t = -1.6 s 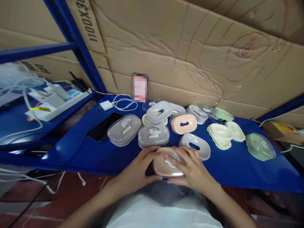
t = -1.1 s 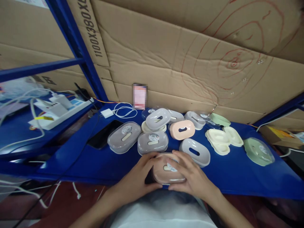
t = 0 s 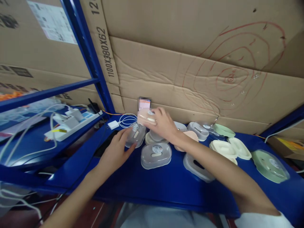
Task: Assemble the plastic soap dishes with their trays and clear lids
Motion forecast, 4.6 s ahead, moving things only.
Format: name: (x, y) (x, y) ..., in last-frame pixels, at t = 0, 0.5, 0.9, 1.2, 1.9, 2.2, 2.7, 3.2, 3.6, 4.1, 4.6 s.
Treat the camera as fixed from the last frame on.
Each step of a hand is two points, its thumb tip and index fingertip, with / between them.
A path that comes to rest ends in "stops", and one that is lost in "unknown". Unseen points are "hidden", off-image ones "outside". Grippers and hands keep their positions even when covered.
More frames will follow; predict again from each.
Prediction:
large peach soap dish with clear lid: (148, 118) (134, 131) stops
large gray soap dish with clear lid: (156, 155) (156, 155) (152, 156) (152, 164) (114, 166) stops
gray slotted soap dish: (162, 130) (162, 130) (162, 130) (162, 130) (162, 130) (162, 130) (161, 130) (158, 140) (162, 144) (163, 159) (163, 161)
cream drip tray: (152, 139) (152, 139) (152, 139) (152, 139) (152, 139) (152, 139) (157, 142) (160, 166) (163, 163) (163, 171) (165, 172)
left hand: (135, 142)/(134, 128) (134, 144)/(123, 124) (133, 146)/(131, 130) (153, 179)/(156, 162) (131, 189)/(140, 179) (162, 186)/(170, 170) (164, 186)/(167, 169) (159, 175)/(162, 160) (156, 173)/(159, 165) (158, 174)/(162, 163) (158, 175)/(162, 168)
right hand: (144, 123)/(149, 112) (129, 142)/(134, 125) (156, 169)/(151, 150) (160, 175)/(151, 161) (183, 147)/(182, 144) (178, 151)/(179, 140) (174, 145)/(165, 137) (161, 158)/(155, 157) (167, 151)/(162, 149) (162, 177)/(155, 170) (174, 139)/(173, 128)

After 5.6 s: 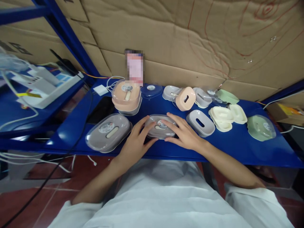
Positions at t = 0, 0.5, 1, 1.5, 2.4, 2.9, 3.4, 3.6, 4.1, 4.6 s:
gray slotted soap dish: (161, 127) (162, 128) (158, 117) (155, 104) stops
clear lid with sticker: (161, 125) (162, 125) (159, 115) (156, 102) stops
gray slotted soap dish: (200, 123) (200, 123) (200, 123) (201, 125) (164, 125) (163, 124) (157, 121) (160, 124) (166, 137) (165, 136)
cream drip tray: (221, 115) (221, 115) (221, 115) (221, 115) (221, 115) (221, 116) (177, 141) (167, 142) (168, 150) (168, 148)
peach slotted soap dish: (185, 99) (185, 99) (185, 99) (185, 99) (192, 114) (191, 118) stops
left hand: (155, 137)/(156, 123) (155, 137)/(158, 125) (153, 137)/(157, 131) (158, 143)/(163, 130) (159, 146)/(166, 136) (159, 145)/(166, 135) (150, 136)/(155, 129) (152, 138)/(158, 131) (161, 153)/(166, 148) (161, 149)/(167, 143)
right hand: (165, 139)/(160, 122) (167, 139)/(162, 124) (175, 125)/(168, 121) (183, 116)/(183, 110) (187, 120)/(188, 119) (215, 118)/(215, 111) (170, 155)/(164, 149) (160, 155)/(155, 153) (171, 154)/(166, 141) (172, 149)/(166, 140)

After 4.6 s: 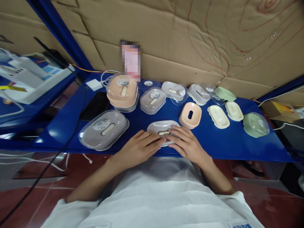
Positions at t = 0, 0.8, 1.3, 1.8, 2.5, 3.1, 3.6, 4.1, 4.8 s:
gray slotted soap dish: (163, 132) (160, 125) (160, 129) (157, 126) (171, 111) (171, 108) stops
cream drip tray: (166, 144) (163, 135) hidden hidden hidden hidden hidden hidden hidden
clear lid with sticker: (179, 94) (177, 91) (167, 123) (157, 123) (172, 109) (171, 106) stops
peach slotted soap dish: (190, 115) (190, 115) (190, 115) (190, 115) (190, 115) (195, 116) (172, 133) (169, 135) (172, 130)
cream drip tray: (219, 117) (219, 117) (219, 117) (219, 117) (219, 117) (219, 117) (214, 115) (190, 132) (172, 143)
left hand: (159, 146)/(165, 140) (157, 141)/(159, 134) (156, 141)/(156, 123) (154, 136)/(156, 125) (155, 138)/(159, 127) (157, 143)/(162, 134) (161, 154)/(159, 141) (158, 149)/(156, 140) (163, 144)/(161, 136)
right hand: (170, 146)/(164, 137) (176, 97)/(177, 85) (173, 142)/(169, 134) (174, 135)/(163, 130) (188, 114)/(181, 105) (192, 120)/(191, 117) (204, 114)/(204, 110) (190, 149)/(180, 144) (183, 143)/(178, 134)

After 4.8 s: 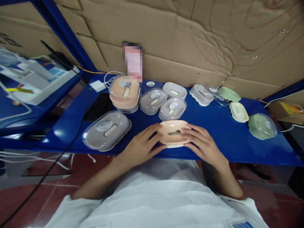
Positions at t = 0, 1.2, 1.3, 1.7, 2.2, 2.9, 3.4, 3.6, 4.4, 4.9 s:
peach slotted soap dish: (174, 133) (174, 135) (174, 134) (173, 135) (170, 134) (168, 133) (167, 135) (168, 135) (174, 118) (170, 116)
clear lid with sticker: (212, 92) (212, 94) (211, 94) (203, 97) (176, 129) (168, 131) (169, 133) (169, 133) (175, 116) (171, 113)
gray slotted soap dish: (174, 91) (174, 91) (174, 91) (174, 91) (174, 91) (174, 91) (174, 91) (178, 91) (202, 91) (201, 116)
cream drip tray: (174, 92) (174, 92) (174, 92) (174, 92) (174, 92) (174, 92) (174, 92) (178, 93) (190, 97) (190, 97)
left hand: (165, 146)/(163, 138) (161, 145)/(164, 140) (161, 146)/(164, 140) (161, 146)/(161, 139) (159, 144)/(161, 129) (159, 144)/(163, 129) (160, 146)/(161, 131) (161, 146)/(162, 131) (166, 127)/(165, 114) (163, 126)/(163, 111)
right hand: (186, 145)/(180, 135) (211, 99)/(211, 90) (213, 98)/(211, 90) (203, 104)/(204, 95) (183, 140)/(176, 123) (172, 149)/(165, 128) (186, 102)/(183, 91) (183, 102)/(180, 96) (197, 100)/(196, 95) (201, 126)/(201, 119)

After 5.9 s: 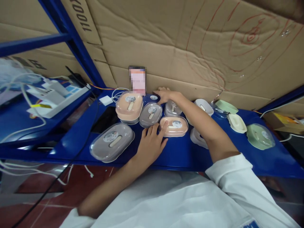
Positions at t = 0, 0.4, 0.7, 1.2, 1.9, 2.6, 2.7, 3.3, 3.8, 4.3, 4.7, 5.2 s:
peach slotted soap dish: (173, 127) (174, 127) (176, 126) (176, 120) stops
clear lid with sticker: (175, 125) (175, 125) (177, 124) (177, 118) stops
gray slotted soap dish: (199, 137) (199, 137) (199, 137) (199, 137) (198, 150) (173, 143) (173, 144) (171, 141) (186, 143) (183, 144) (177, 144) (176, 143)
cream drip tray: (193, 114) (193, 115) (193, 115) (193, 115) (193, 115) (193, 115) (193, 115) (203, 133) (183, 154) (180, 154) (175, 155) (175, 154)
clear lid with sticker: (154, 98) (162, 87) (198, 107) (196, 118) (196, 118) (196, 116) (200, 107) (199, 107) (199, 107) (199, 107) (197, 106) (198, 103)
gray slotted soap dish: (204, 107) (204, 107) (204, 107) (206, 108) (221, 132) (223, 133) stops
left hand: (165, 137)/(167, 121) (165, 138)/(166, 121) (170, 139)/(176, 127) (171, 143)/(174, 131) (189, 163)/(191, 154) (161, 153)/(163, 149) (161, 153)/(163, 149) (158, 152)/(161, 146) (167, 155)/(172, 148) (170, 156)/(174, 152) (164, 158)/(167, 154) (163, 158)/(168, 153)
right hand: (157, 107)/(153, 95) (161, 96)/(165, 87) (194, 110)/(201, 103) (203, 114)/(202, 109) (224, 146)/(220, 137) (198, 121)/(196, 113) (204, 116)/(201, 109) (205, 145)/(202, 141) (192, 162)/(193, 153) (187, 162)/(181, 153) (197, 111)/(197, 100) (200, 109)/(202, 102)

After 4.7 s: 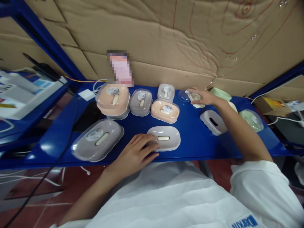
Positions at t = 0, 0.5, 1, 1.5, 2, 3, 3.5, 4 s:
large gray soap dish with clear lid: (98, 140) (98, 140) (98, 140) (98, 140) (98, 140) (140, 126) (139, 115) (145, 112)
gray slotted soap dish: (164, 138) (163, 137) (163, 138) (161, 138) (160, 139) (189, 108) stops
clear lid with sticker: (189, 96) (190, 92) (164, 135) (161, 137) (160, 137) (190, 104) stops
gray slotted soap dish: (214, 122) (214, 122) (214, 122) (214, 122) (214, 122) (214, 122) (206, 131) (166, 134)
left hand: (156, 152)/(159, 147) (154, 151)/(159, 147) (156, 153)/(158, 143) (155, 151)/(154, 147) (155, 152)/(154, 146) (137, 146)/(146, 135) (139, 135)/(143, 120) (152, 147)/(158, 134)
right hand: (189, 101)/(189, 89) (192, 98)/(194, 91) (176, 148)/(172, 134) (174, 149)/(166, 138) (172, 153)/(167, 138) (195, 121)/(198, 106) (207, 144)/(205, 133) (176, 151)/(169, 138)

